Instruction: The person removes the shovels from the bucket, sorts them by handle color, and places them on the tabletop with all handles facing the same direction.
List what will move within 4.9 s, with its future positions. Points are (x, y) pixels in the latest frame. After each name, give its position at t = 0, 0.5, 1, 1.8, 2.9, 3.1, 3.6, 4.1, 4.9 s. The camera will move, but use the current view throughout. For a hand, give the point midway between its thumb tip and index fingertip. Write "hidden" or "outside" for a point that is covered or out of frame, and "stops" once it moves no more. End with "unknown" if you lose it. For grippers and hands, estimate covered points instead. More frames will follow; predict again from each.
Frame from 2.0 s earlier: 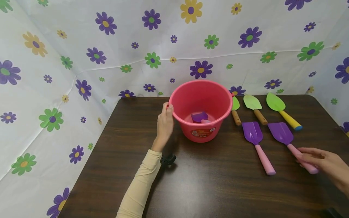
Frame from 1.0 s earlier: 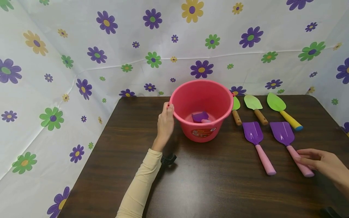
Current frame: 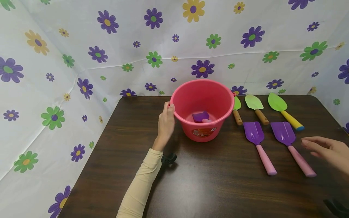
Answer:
right hand: (308, 140) (298, 130) (275, 120) (242, 110) (225, 105) (222, 104) (214, 104) (204, 107) (193, 111)

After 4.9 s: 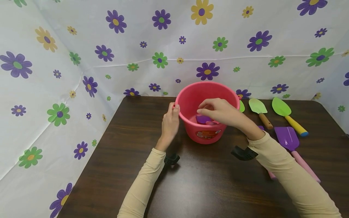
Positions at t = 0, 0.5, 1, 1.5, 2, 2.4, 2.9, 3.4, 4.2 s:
purple shovel with pink handle: (206, 121) (206, 121) (206, 121) (206, 121) (201, 120) (201, 120) (204, 120) (205, 119) (214, 102)
right hand: (199, 112) (196, 115) (202, 118) (207, 125) (205, 124) (204, 124) (203, 118) (207, 115) (226, 99)

